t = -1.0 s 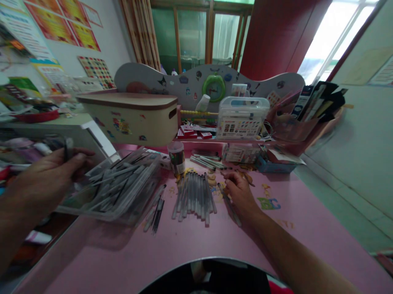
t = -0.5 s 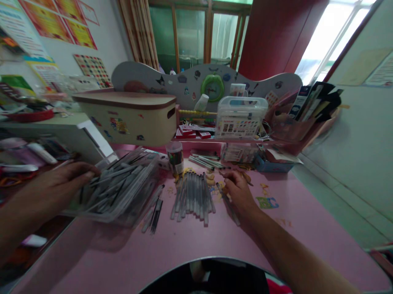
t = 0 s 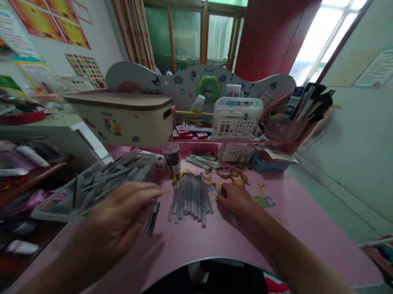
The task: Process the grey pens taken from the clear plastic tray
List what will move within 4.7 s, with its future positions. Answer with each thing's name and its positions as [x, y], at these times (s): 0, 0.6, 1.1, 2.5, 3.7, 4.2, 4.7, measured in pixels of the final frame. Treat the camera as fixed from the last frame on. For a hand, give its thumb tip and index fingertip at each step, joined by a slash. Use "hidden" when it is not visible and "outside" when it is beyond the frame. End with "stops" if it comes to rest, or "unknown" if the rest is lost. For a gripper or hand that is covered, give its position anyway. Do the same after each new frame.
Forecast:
grey gel pen: [225, 204] [222, 203] [218, 200] [204, 189] [203, 190] [193, 203] [197, 195]
left hand: [158, 213]/[174, 202] [201, 220]/[202, 199] [211, 214]/[217, 204] [210, 186]/[212, 190] [208, 189]/[209, 194] [203, 181]/[201, 176] [206, 191]/[208, 186]
right hand: [220, 196]/[223, 198] [218, 192]/[220, 195] [218, 187]/[219, 190] [208, 195]/[210, 206] [206, 197]/[208, 210] [214, 182]/[215, 189] [216, 176]/[223, 192]

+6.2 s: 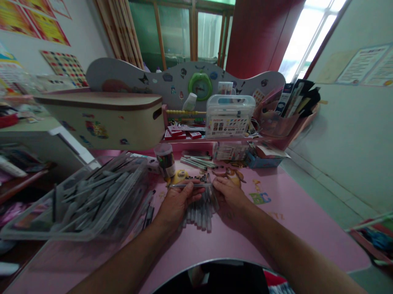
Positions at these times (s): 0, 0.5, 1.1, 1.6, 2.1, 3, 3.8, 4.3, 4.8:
grey gel pen: [189, 186] [188, 185] [187, 185] [184, 182] [182, 185] [201, 209] [109, 164] [120, 161] hidden
left hand: [196, 181]/[199, 182] [194, 182]/[198, 182] [193, 180]/[196, 181] [184, 176]/[191, 179] [196, 181]/[191, 177] [201, 191]/[205, 187] [128, 169]/[132, 162] [121, 163]/[125, 158] [151, 172]/[155, 166]
right hand: [210, 183]/[216, 188] [210, 184]/[213, 185] [213, 187]/[217, 183] [210, 184]/[217, 189] [211, 179]/[220, 185] [204, 194]/[198, 186] [218, 181]/[213, 176] [218, 181]/[212, 178] [220, 181]/[216, 178]

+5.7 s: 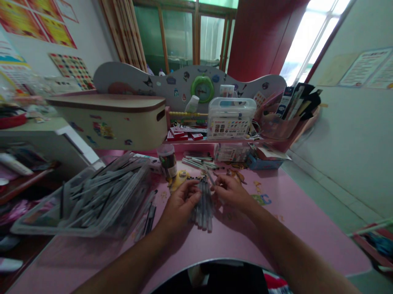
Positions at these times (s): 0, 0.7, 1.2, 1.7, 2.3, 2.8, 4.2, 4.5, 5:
grey gel pen: hidden [199, 193] [196, 194] [196, 194] [185, 210] [185, 209] [186, 188] stops
left hand: [201, 193]/[201, 185] [200, 192]/[199, 195] [200, 190]/[198, 193] [200, 191]/[199, 194] [195, 186]/[195, 181] [200, 194]/[202, 196] [194, 184]/[196, 186] stops

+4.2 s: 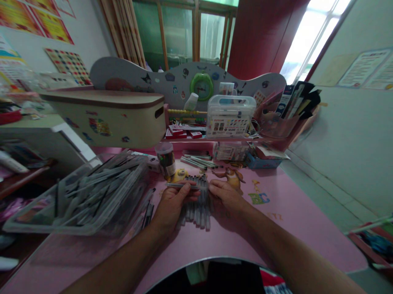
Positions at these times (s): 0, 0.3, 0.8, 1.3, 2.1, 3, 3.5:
grey gel pen: [184, 186] [184, 187] [183, 186] [183, 187] [178, 183] [186, 200] [189, 199]
left hand: [193, 182]/[195, 185] [193, 183]/[194, 185] [192, 182]/[194, 185] [192, 182]/[193, 184] [183, 178]/[187, 184] [196, 187]/[196, 193] [191, 187]/[193, 185]

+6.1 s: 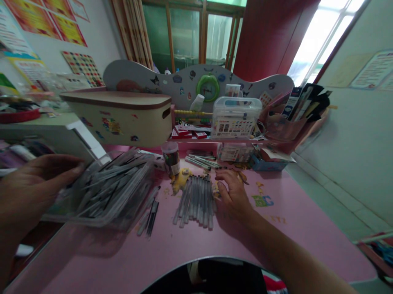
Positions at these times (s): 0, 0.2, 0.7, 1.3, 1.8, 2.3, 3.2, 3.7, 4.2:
grey gel pen: [215, 196] [215, 196] [215, 191] [198, 183] [199, 190] [198, 192] [199, 194] [198, 193] [187, 206]
right hand: [220, 182]/[214, 182] [217, 190]/[215, 191] [219, 200]/[219, 197] [211, 193]/[211, 196] [203, 198]/[201, 204] [206, 199]/[207, 206] [203, 205]/[208, 211] [201, 200]/[199, 199] unknown

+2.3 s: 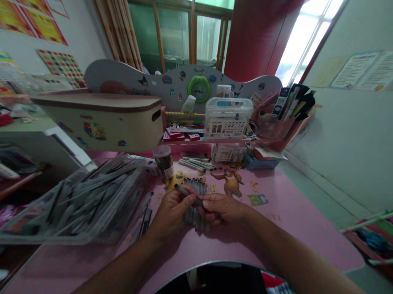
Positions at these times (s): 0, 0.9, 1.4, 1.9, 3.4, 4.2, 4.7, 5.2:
grey gel pen: [193, 197] [194, 199] [193, 197] [182, 212] [183, 190] stops
left hand: [198, 194]/[195, 196] [200, 198]/[197, 198] [198, 193]/[194, 194] [191, 188]/[190, 182] [188, 186]/[191, 188] stops
right hand: [201, 204]/[203, 210] [199, 210]/[204, 215] [196, 204]/[194, 203] unknown

